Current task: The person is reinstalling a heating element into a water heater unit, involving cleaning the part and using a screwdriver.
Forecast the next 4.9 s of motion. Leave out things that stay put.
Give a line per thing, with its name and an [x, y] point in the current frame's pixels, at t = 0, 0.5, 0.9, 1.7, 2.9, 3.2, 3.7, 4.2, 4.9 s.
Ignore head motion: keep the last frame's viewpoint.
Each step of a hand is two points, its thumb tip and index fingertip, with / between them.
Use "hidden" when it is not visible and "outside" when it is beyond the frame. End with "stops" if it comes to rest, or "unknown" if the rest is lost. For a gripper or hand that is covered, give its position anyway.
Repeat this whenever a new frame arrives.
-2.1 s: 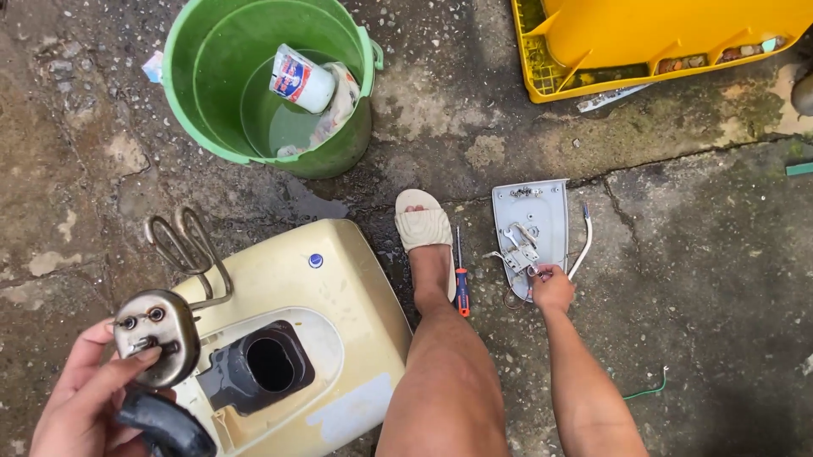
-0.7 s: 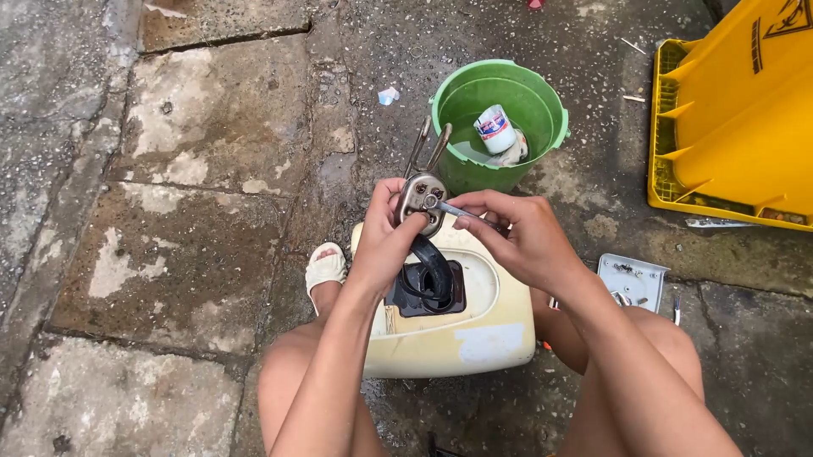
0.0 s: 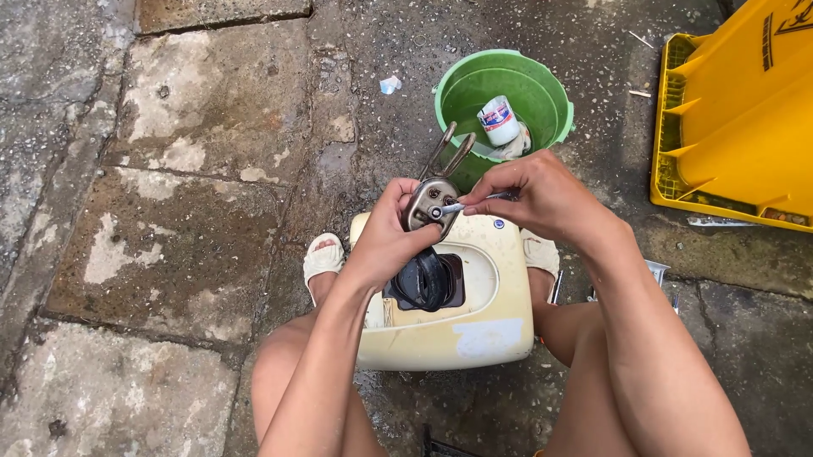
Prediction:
metal heating element with oval flange: [433, 202] [433, 200] [426, 186] [431, 187] [420, 176] [434, 195] [436, 183] [433, 170] [428, 187]
black rubber gasket ring: [423, 279] [425, 270] [435, 259] [426, 266] [422, 255] [415, 272] [431, 258] [440, 242] [411, 267]
small silver wrench: [467, 204] [464, 198] [460, 194] [470, 195] [465, 191] [469, 202] [469, 196] [464, 188] [465, 195]
left hand: [434, 232]/[426, 198] [443, 223]/[428, 193] [441, 205]/[418, 184] [449, 213]/[425, 184] [444, 199]/[415, 175] [449, 225]/[427, 190] [456, 207]/[430, 179] [455, 186]/[425, 177] [443, 220]/[421, 191]
right hand: [469, 209]/[466, 207] [467, 200]/[466, 201] [460, 202]/[457, 197] [471, 199]/[462, 194] [466, 196]/[458, 186] [471, 205]/[461, 200] [474, 202]/[468, 194] [473, 195]/[468, 185] [465, 199]/[457, 192]

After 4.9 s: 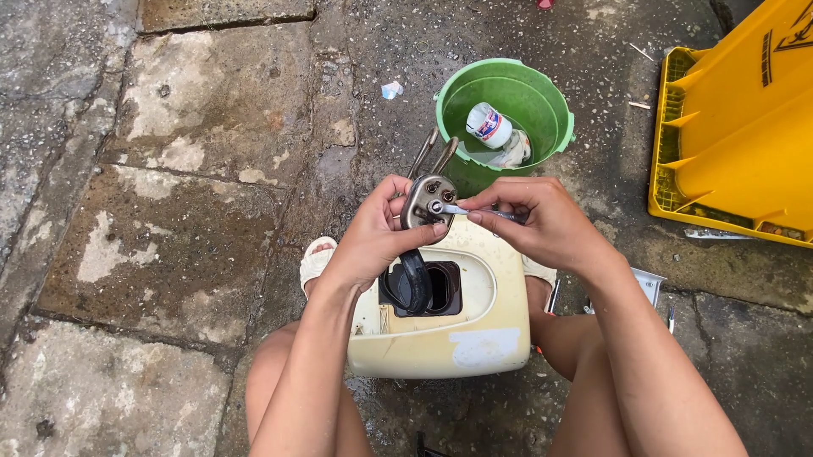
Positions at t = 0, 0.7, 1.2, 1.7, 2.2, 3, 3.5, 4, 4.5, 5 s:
metal heating element with oval flange: [429, 201] [431, 189] [426, 176] [421, 176] [407, 172] [422, 190] [416, 190] [414, 190] [412, 185] [430, 184]
black rubber gasket ring: [410, 281] [425, 276] [442, 265] [446, 265] [420, 259] [417, 279] [410, 277] [403, 279] [401, 279] [419, 282]
small silver wrench: [467, 211] [467, 200] [455, 198] [444, 203] [449, 186] [452, 194] [442, 202] [454, 182] [498, 157] [478, 187]
left hand: [444, 234]/[422, 204] [436, 215]/[420, 188] [433, 200]/[411, 177] [427, 201]/[406, 181] [415, 195]/[397, 170] [425, 222]/[421, 189] [421, 221]/[420, 189] [412, 222]/[412, 187] [408, 210]/[401, 176] [431, 209]/[419, 175]
right hand: [467, 214]/[459, 207] [467, 205]/[462, 197] [458, 201]/[456, 193] [450, 209]/[445, 204] [460, 201]/[447, 184] [479, 204]/[463, 197] [483, 204]/[456, 195] [482, 201]/[453, 194] [511, 181]/[495, 176] [459, 195]/[453, 178]

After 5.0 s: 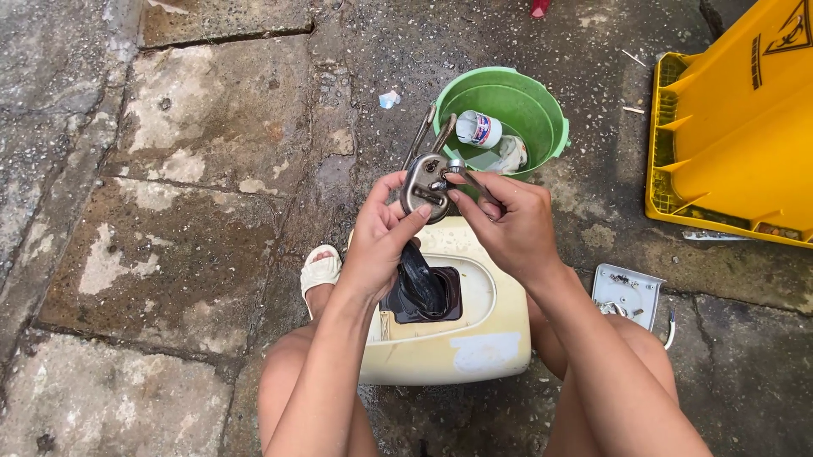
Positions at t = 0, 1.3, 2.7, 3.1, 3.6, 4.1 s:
black rubber gasket ring: [418, 279] [425, 277] [435, 273] [431, 276] [439, 263] [437, 257]
small silver wrench: [474, 184] [476, 188] [461, 207] [466, 208] [446, 202] [446, 201]
left hand: [428, 207]/[416, 174] [429, 205]/[416, 177] [433, 212]/[413, 188] [430, 223]/[420, 192] [422, 210]/[408, 183] [417, 207]/[403, 182]
right hand: [455, 192]/[449, 176] [464, 204]/[460, 187] [475, 210]/[463, 209] [476, 207]/[468, 208] [458, 207]/[457, 212] [453, 209]/[450, 214]

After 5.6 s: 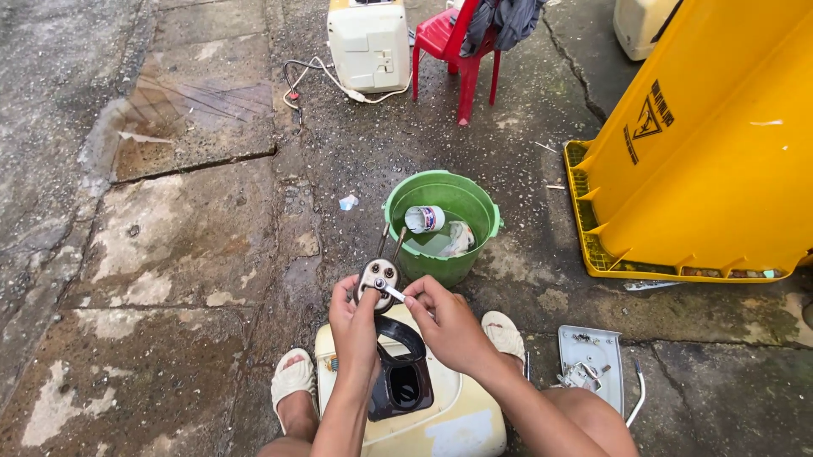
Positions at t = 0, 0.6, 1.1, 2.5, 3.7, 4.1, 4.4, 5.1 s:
metal heating element with oval flange: [379, 279] [404, 300] [400, 296] [381, 276] [381, 274] [386, 290] [379, 285] [369, 285]
black rubber gasket ring: [400, 339] [401, 374] [403, 365] [400, 351] [407, 341] [407, 361] [398, 358] [379, 370]
small silver wrench: [398, 294] [423, 305] [420, 300] [398, 278] [396, 284] [404, 301] [397, 293] [390, 278]
left hand: [374, 294]/[365, 279] [398, 312]/[395, 294] [392, 306]/[391, 287] [372, 290]/[367, 285] [369, 287]/[366, 278] [370, 296]/[371, 288] [366, 295]/[365, 284] [360, 298]/[363, 277]
right hand: [409, 299]/[406, 301] [427, 305]/[432, 312] [430, 302]/[431, 304] [382, 313]/[406, 276] [384, 311]/[402, 291] [409, 303]/[410, 315] [405, 301]/[398, 312] [400, 295]/[385, 291]

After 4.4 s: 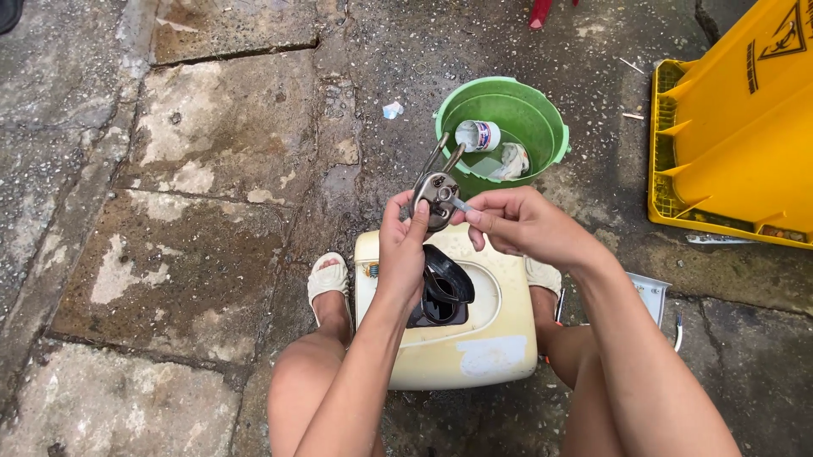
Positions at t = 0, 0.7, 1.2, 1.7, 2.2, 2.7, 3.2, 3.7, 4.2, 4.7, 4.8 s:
metal heating element with oval flange: [436, 197] [429, 193] [428, 191] [428, 190] [425, 189] [429, 181] [446, 172] [449, 175] [444, 181] [425, 205] [418, 229]
black rubber gasket ring: [447, 275] [430, 284] [427, 283] [430, 284] [428, 284] [420, 286] [442, 290] [448, 293] [448, 290] [409, 295] [395, 325]
small silver wrench: [462, 206] [459, 185] [444, 204] [449, 192] [443, 203] [489, 180] [509, 183] [487, 190] [475, 198] [521, 179] [530, 186]
left hand: [420, 205]/[420, 194] [418, 206]/[422, 184] [419, 208]/[425, 185] [421, 209]/[428, 185] [416, 208]/[421, 184] [409, 207]/[409, 186] [433, 210]/[425, 192] [438, 211]/[428, 193] [436, 211]/[427, 193] [401, 225]/[403, 207] [399, 247]/[401, 229]
right hand: [471, 215]/[460, 226] [468, 207]/[452, 200] [474, 209]/[454, 212] [476, 209]/[458, 211] [476, 212]/[458, 215] [499, 197]/[492, 181] [452, 214]/[485, 174] [444, 208]/[472, 162] [443, 206]/[465, 162] [490, 186]/[488, 184] [499, 198]/[497, 204]

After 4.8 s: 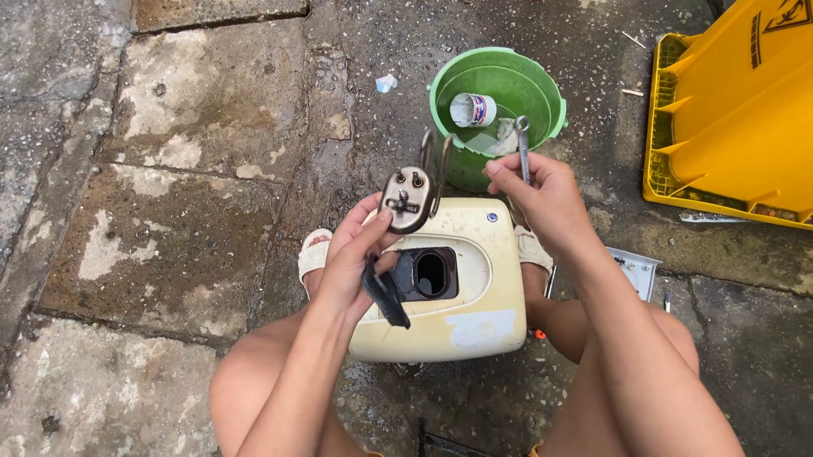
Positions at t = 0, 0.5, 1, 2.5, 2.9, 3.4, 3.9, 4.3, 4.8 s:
metal heating element with oval flange: [409, 197] [417, 248] [429, 258] [429, 274] [429, 273] [430, 273] [423, 266] stops
black rubber gasket ring: [385, 293] [400, 296] [415, 246] [399, 298] [416, 305] [455, 306] [450, 287] [448, 287] [446, 293]
small silver wrench: [523, 152] [583, 178] [643, 308] hidden hidden hidden hidden hidden hidden
left hand: [389, 215]/[392, 198] [398, 239]/[395, 229] [419, 207]/[409, 213] [412, 262]/[407, 256] [420, 266]/[403, 260] [422, 270]/[416, 275] [419, 273]/[413, 280] [416, 274]/[411, 280] [418, 273]/[421, 265]
right hand: [492, 165]/[489, 172] [584, 198]/[565, 188] [637, 316]/[631, 306] [596, 253]/[603, 218] [457, 292]/[464, 282] [457, 293]/[462, 289] [444, 272]/[432, 264] [446, 272]/[434, 269] [447, 278]/[436, 281]

